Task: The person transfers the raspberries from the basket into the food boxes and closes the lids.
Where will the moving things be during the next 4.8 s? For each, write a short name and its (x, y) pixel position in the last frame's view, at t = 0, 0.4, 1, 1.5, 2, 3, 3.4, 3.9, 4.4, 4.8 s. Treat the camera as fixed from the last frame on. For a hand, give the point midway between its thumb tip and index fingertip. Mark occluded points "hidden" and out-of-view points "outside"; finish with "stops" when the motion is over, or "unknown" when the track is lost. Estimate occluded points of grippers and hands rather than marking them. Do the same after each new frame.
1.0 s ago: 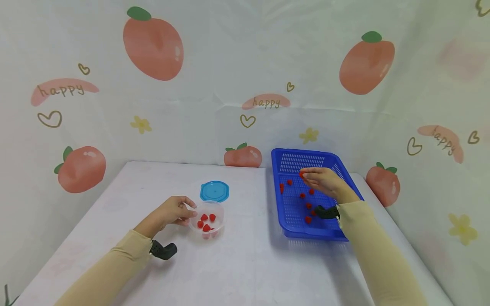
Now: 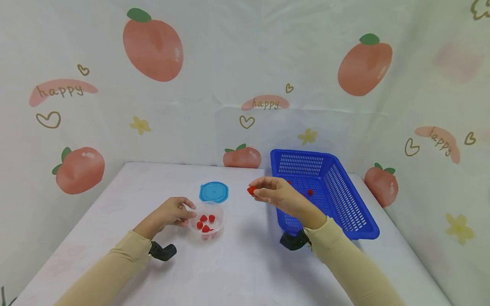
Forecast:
red raspberry: (251, 190) (230, 204) (220, 214) (219, 214) (219, 214) (207, 222) stops
right hand: (250, 191) (228, 206) (217, 214) (217, 214) (217, 214) (218, 213) (223, 211) (256, 185) (293, 166) (302, 169)

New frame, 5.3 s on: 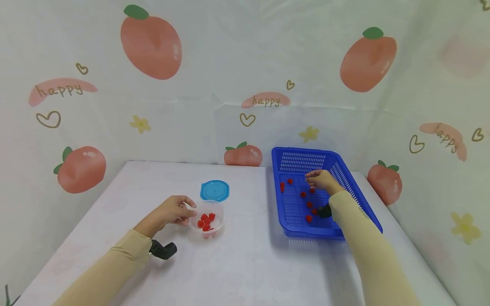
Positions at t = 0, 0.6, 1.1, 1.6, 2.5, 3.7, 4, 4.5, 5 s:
red raspberry: (302, 195) (302, 195) (303, 194) (303, 194) (298, 167) (257, 174) (244, 184) (228, 203) (221, 215)
right hand: (305, 179) (303, 191) (302, 196) (303, 197) (298, 167) (257, 174) (243, 184) (227, 205) (219, 216)

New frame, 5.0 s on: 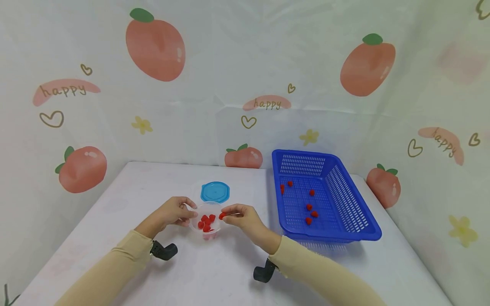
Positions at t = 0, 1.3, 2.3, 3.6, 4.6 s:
right hand: (220, 217) (218, 218) (222, 218) (300, 169) (308, 198)

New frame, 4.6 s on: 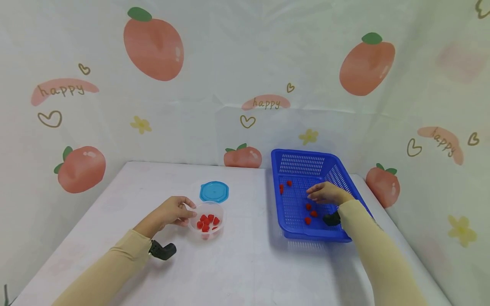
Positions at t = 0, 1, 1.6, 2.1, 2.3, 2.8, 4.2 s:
red raspberry: (309, 207) (309, 206) (304, 192) (296, 173) (291, 170) (272, 173) (225, 212)
right hand: (307, 198) (306, 208) (302, 194) (296, 174) (290, 171) (270, 173) (221, 213)

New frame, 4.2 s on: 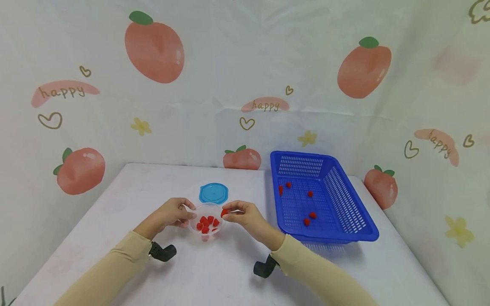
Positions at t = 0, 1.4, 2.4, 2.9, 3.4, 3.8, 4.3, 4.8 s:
red raspberry: (224, 212) (220, 216) (215, 227) stops
right hand: (220, 214) (215, 218) (216, 218) (216, 217) (222, 211) (248, 197) (297, 176) (309, 178)

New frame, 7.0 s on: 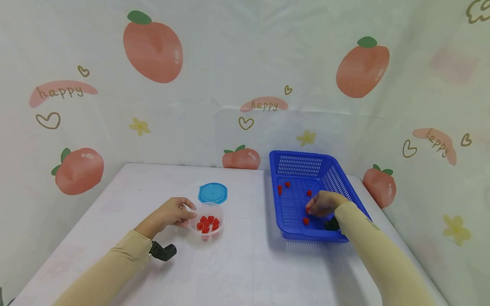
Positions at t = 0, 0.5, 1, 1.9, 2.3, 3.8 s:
red raspberry: (309, 210) (303, 194) (292, 170) (251, 179) (231, 197) (218, 213)
right hand: (308, 214) (300, 196) (289, 170) (249, 180) (227, 198) (214, 215)

